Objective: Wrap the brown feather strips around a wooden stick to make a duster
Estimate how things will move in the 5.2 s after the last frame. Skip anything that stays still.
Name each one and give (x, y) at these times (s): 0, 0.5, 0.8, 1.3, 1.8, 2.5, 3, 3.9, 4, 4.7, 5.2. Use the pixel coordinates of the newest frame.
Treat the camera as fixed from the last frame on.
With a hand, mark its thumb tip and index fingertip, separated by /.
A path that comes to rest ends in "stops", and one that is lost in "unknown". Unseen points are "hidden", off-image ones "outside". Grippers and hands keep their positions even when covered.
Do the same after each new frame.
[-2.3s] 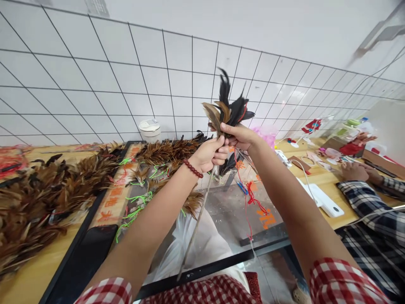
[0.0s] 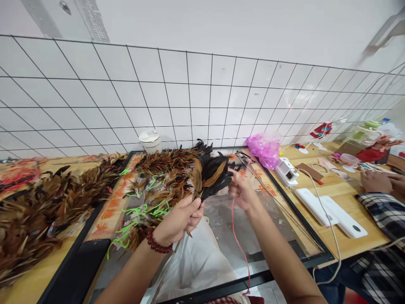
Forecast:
wooden stick with black and brown feather head: (204, 190) (207, 189) (209, 188) (206, 192) (207, 190) (200, 172) (202, 173) (211, 196) (206, 189) (210, 195) (207, 197)
red binding string with pale tail: (237, 239) (226, 242) (229, 241) (244, 233) (242, 230) (250, 229) (248, 240) (250, 252) (252, 256) (250, 255) (249, 251)
left hand: (206, 198)/(203, 207) (204, 199)/(209, 207) (207, 202)/(209, 209) (204, 206)/(203, 212) (205, 204)/(205, 212) (205, 183)/(199, 188) (207, 184)/(199, 190) (207, 205)/(205, 207) (206, 199)/(200, 203) (210, 207)/(205, 212) (206, 210)/(202, 214)
right hand: (234, 176)/(230, 176) (201, 189)/(204, 192) (208, 180)/(207, 181) (225, 165)/(224, 166) (218, 168)/(218, 168) (219, 174)/(219, 173) (216, 184)/(214, 185) (212, 218)/(215, 223) (213, 215)/(215, 222) (214, 201)/(209, 202) (209, 199)/(209, 201)

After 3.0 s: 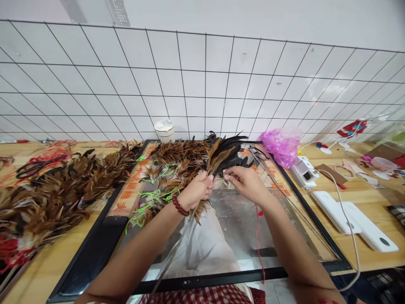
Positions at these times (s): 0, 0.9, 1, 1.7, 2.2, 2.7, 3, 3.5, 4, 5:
wooden stick with black and brown feather head: (215, 165) (223, 189) (218, 181) (221, 187) (218, 190) (218, 203) (223, 210) (217, 205) (216, 185) (209, 167)
red binding string with pale tail: (258, 236) (260, 249) (262, 252) (260, 251) (259, 247) (251, 233) (256, 237) (256, 241) (256, 259) (241, 238)
left hand: (219, 176)/(210, 181) (218, 197)/(216, 199) (217, 191)/(211, 195) (221, 199)/(214, 204) (215, 201)/(211, 205) (220, 211)/(213, 217) (217, 216)/(213, 222) (215, 205)/(212, 213) (211, 194)/(209, 201) (210, 173)/(202, 182)
right hand: (227, 178)/(225, 178) (223, 210)/(225, 216) (224, 207)/(225, 214) (225, 194)/(219, 195) (220, 192)/(220, 194) (212, 193)/(209, 197) (210, 190)/(207, 191) (216, 201)/(217, 203) (213, 210)/(214, 213) (225, 199)/(221, 203)

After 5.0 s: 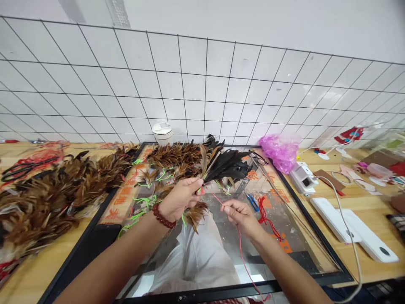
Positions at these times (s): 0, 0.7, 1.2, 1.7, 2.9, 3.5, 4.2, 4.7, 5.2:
wooden stick with black and brown feather head: (208, 173) (211, 181) (209, 187) hidden (200, 178) (199, 179) (203, 180) (200, 180) (218, 223)
red binding string with pale tail: (241, 249) (235, 245) (225, 247) (243, 257) (228, 241) (227, 242) (216, 241) (223, 254) (247, 243)
black feather bundle with green tie: (236, 172) (236, 172) (236, 172) (236, 172) (211, 168) (206, 166) (214, 164) hidden hidden
left hand: (210, 180)/(201, 189) (206, 191)/(205, 201) (206, 205)/(208, 208) unknown
right hand: (225, 207)/(221, 210) (207, 200)/(208, 204) (204, 191)/(215, 198) (209, 196)/(211, 204) (198, 186)/(202, 189) (200, 189)/(205, 192) (208, 191)/(210, 197) (202, 206)/(199, 210) (206, 209)/(207, 215)

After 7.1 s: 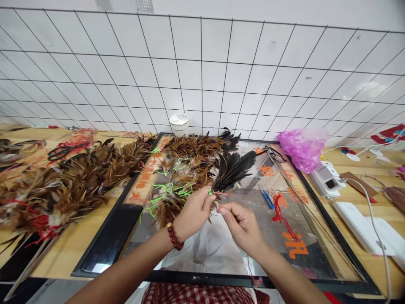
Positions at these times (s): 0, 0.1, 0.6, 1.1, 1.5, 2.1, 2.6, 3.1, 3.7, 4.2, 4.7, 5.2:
wooden stick with black and brown feather head: (220, 182) (216, 175) (214, 175) (228, 208) (215, 194) (205, 184) (214, 196) (204, 185) (187, 168) (197, 167) (199, 170) (195, 169)
red binding string with pale tail: (249, 263) (250, 263) (251, 268) (258, 228) (260, 210) (211, 217) (235, 243) (218, 241) (213, 239) (220, 237) (228, 239) (207, 243)
black feather bundle with green tie: (228, 165) (228, 165) (228, 165) (228, 165) hidden hidden hidden hidden (227, 164) (227, 160) (212, 159) (208, 151)
left hand: (218, 194)/(214, 200) (214, 190)/(211, 197) (217, 190)/(211, 193) (220, 208)/(214, 217) (216, 212)/(212, 205) (203, 197)/(198, 203) (210, 219)/(209, 223) (202, 201)/(193, 207) (191, 180)/(182, 189) (202, 175)/(194, 185) (204, 179)/(204, 188) (193, 174)/(191, 188)
right hand: (221, 212)/(217, 222) (221, 211)/(214, 216) (224, 208)/(215, 204) (221, 189)/(218, 192) (224, 218)/(226, 221) (222, 237)/(217, 222) (211, 199)/(210, 196) (205, 189)/(201, 190) (233, 181)/(238, 180) (214, 183)/(217, 190) (194, 186)/(210, 186) (202, 186)/(201, 184)

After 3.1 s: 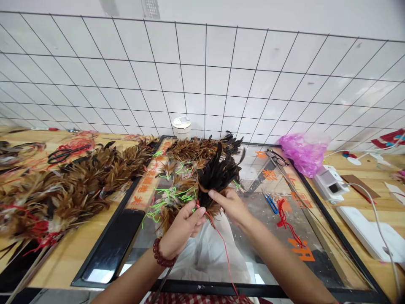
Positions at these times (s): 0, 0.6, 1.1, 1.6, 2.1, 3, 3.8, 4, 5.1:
wooden stick with black and brown feather head: (209, 190) (192, 173) (202, 172) (205, 175) (201, 174) (222, 223) (180, 185) (177, 152) (111, 190)
red binding string with pale tail: (225, 249) (221, 248) (227, 245) (236, 247) (215, 252) (244, 234) (235, 238) (225, 231) (160, 248)
black feather bundle with green tie: hidden (231, 168) (235, 165) (219, 164) (214, 157) hidden hidden hidden hidden
left hand: (208, 208)/(198, 213) (197, 185)/(187, 194) (207, 181)/(199, 190) (210, 185)/(210, 193) (199, 180)/(196, 194) (210, 237)/(206, 224) (170, 200)/(163, 202) (175, 168)/(161, 179) (114, 202)/(112, 217)
right hand: (211, 195)/(206, 196) (237, 185)/(242, 185) (221, 188)/(222, 196) (200, 192)/(216, 191) (209, 192)/(206, 189) (212, 209)/(211, 214) (285, 270)/(283, 287) unknown

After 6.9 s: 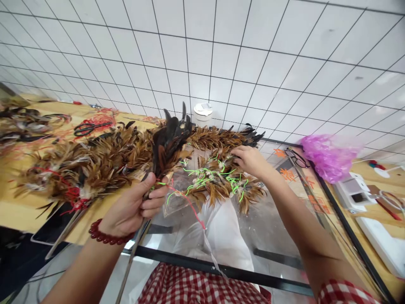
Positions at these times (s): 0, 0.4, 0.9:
wooden stick with black and brown feather head: (159, 165) (182, 156) (237, 173)
red binding string with pale tail: (200, 221) (212, 219) (260, 252)
brown feather strips with green strings: (218, 182) (216, 181) (210, 181)
left hand: (158, 175)/(163, 186) (181, 169)/(186, 180) (228, 187)/(231, 199)
right hand: (232, 160)/(227, 157) (224, 202)/(219, 196) (229, 176)/(213, 176)

